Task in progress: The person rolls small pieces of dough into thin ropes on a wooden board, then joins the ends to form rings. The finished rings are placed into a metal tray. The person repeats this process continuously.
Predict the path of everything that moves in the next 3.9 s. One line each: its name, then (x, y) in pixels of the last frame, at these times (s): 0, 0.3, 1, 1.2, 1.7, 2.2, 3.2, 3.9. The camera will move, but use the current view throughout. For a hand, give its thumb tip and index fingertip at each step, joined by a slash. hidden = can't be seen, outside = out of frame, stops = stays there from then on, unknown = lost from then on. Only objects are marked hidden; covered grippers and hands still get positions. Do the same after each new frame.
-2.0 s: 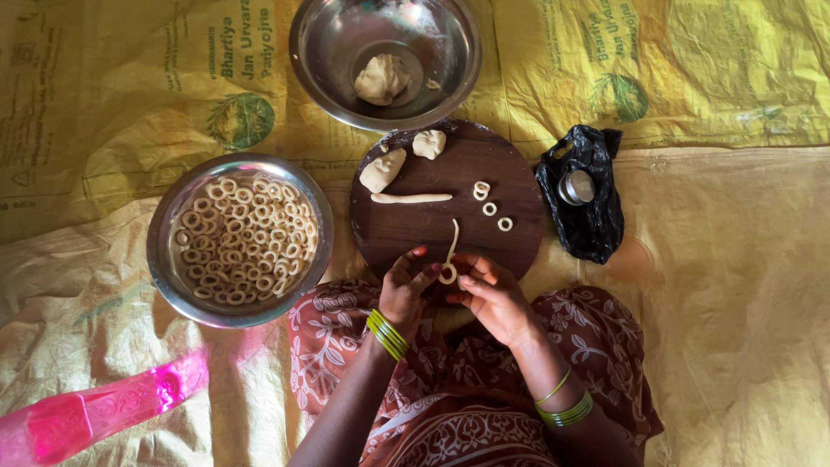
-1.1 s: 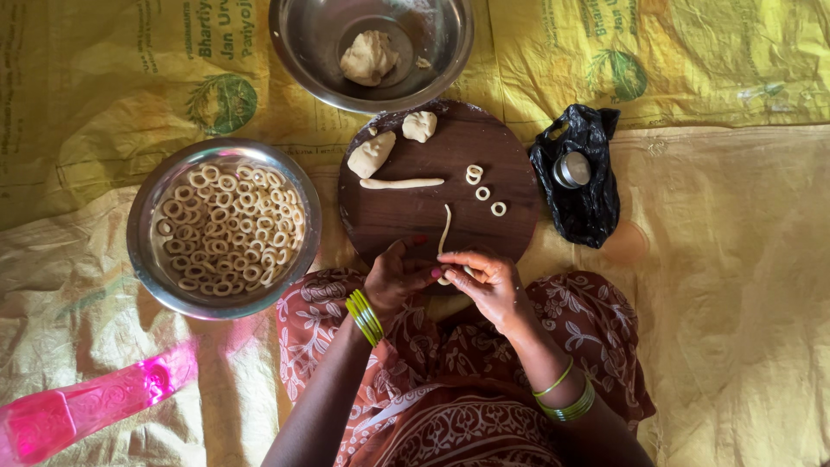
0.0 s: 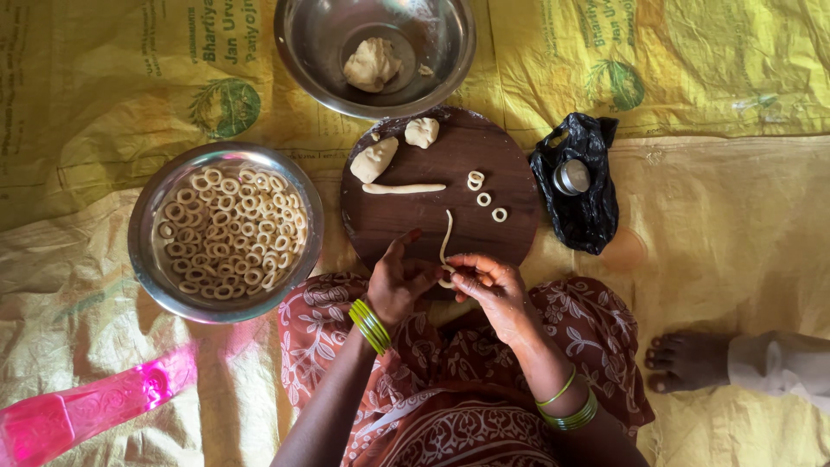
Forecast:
small dough ring: (447, 279) (449, 276) (444, 279) (446, 275) (444, 274) (444, 282) (511, 213) (511, 213)
left hand: (442, 271)/(417, 229) (438, 271)/(418, 230) (435, 273)/(427, 233) (434, 276)/(421, 233) (434, 263)/(424, 228) (434, 272)/(420, 237) (381, 276)/(367, 248) (370, 283)/(364, 269)
right hand: (455, 278)/(448, 262) (461, 273)/(453, 261) (457, 280)/(450, 265) (458, 276)/(451, 263) (457, 278)/(449, 260) (457, 285)/(450, 271) (528, 234)/(533, 222) (499, 252)/(500, 239)

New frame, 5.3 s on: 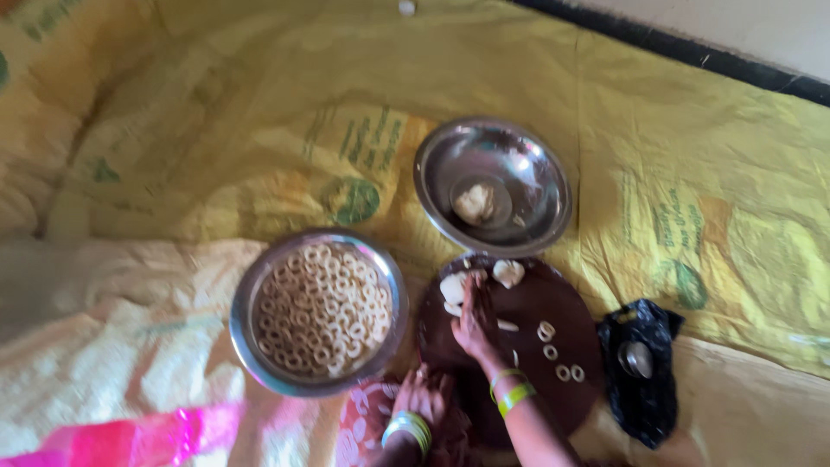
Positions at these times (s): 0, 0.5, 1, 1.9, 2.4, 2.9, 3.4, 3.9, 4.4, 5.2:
thin dough rope: (515, 357) (515, 357) (515, 357) (515, 357) (515, 357) (515, 357) (519, 363) (521, 406) (538, 413) (550, 426)
left hand: (441, 387)/(447, 364) (447, 389)/(451, 375) (448, 383)/(453, 363) (443, 390)/(450, 371) (451, 390)/(452, 376) (455, 396)/(447, 388) (448, 395)/(418, 394) (518, 399)/(527, 404) (520, 411)/(526, 400) (532, 413)/(539, 390)
right hand: (458, 314)/(474, 275) (469, 309)/(492, 273) (460, 308)/(483, 264) (463, 287)/(494, 249) (533, 388)/(545, 376) (516, 383)/(526, 375) (513, 384)/(519, 381) (542, 437)/(539, 429) (578, 428)/(576, 414) (590, 434)/(590, 418)

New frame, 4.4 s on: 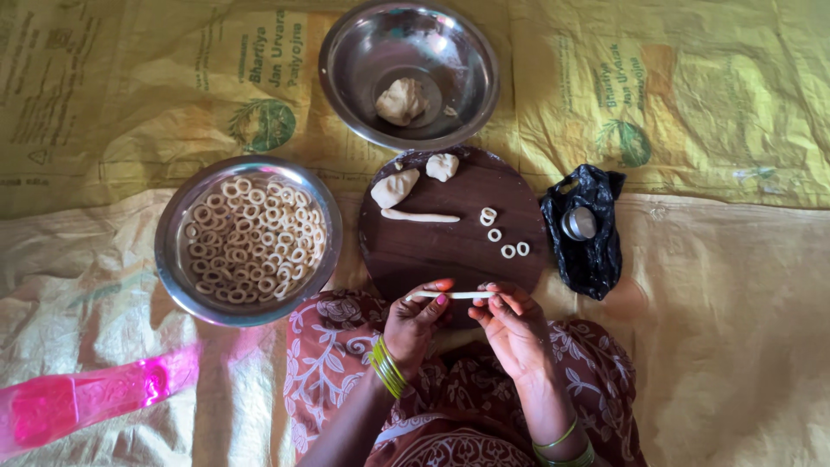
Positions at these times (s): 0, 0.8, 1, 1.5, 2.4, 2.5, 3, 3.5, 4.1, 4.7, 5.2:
thin dough rope: (454, 294) (457, 301) (455, 305) (462, 285) (471, 300) (472, 302) (478, 311) hidden hidden (484, 312) (483, 312)
small dough ring: hidden hidden hidden (461, 313) (457, 315) (455, 314) (443, 291) (458, 312) stops
left hand: (442, 298)/(448, 288) (443, 295)/(448, 274) (449, 295)/(446, 276) (455, 296)/(450, 275) (455, 322)/(434, 247) (452, 320)/(428, 244) (436, 295)/(420, 268) (442, 315)/(438, 278) (448, 320)/(444, 283) (449, 317)/(426, 267) (446, 315)/(420, 261)
right hand: (495, 299)/(492, 288) (498, 300)/(498, 286) (493, 305)/(489, 294) (474, 317)/(468, 303) (470, 313)/(461, 292) (468, 313)/(462, 295) (480, 326)/(472, 300) (470, 315)/(461, 299) (456, 330)/(453, 301) (466, 326)/(463, 302) (467, 321)/(466, 302)

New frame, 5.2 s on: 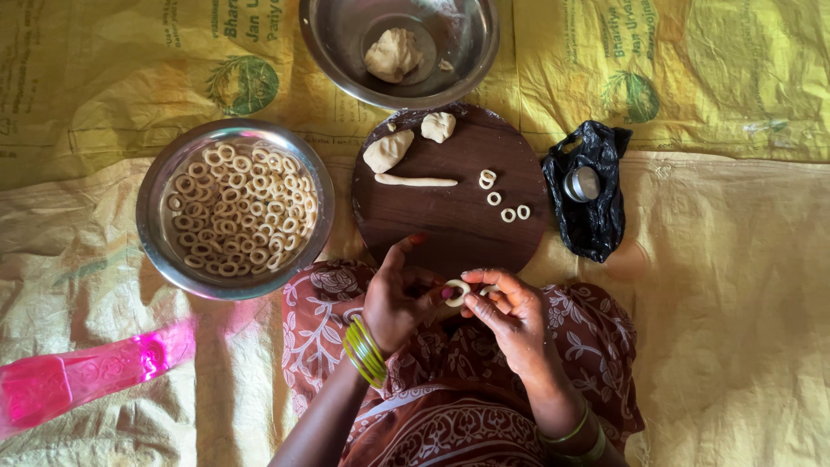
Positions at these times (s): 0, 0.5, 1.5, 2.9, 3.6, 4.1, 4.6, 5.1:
small dough ring: (455, 292) (451, 290) (451, 294) (498, 244) stops
left hand: (446, 293)/(419, 235) (441, 292)/(423, 236) (438, 283)/(417, 238) (376, 189)/(359, 168) (409, 153)/(392, 138) (421, 244)/(410, 214) (392, 284)/(380, 257) (387, 281)/(375, 256)
right hand: (469, 299)/(468, 278) (470, 295)/(465, 279) (466, 296)/(460, 283) (529, 263)/(526, 258) (476, 265)/(474, 259) (453, 261)/(449, 263) (405, 168)/(408, 161) (362, 191)/(377, 164)

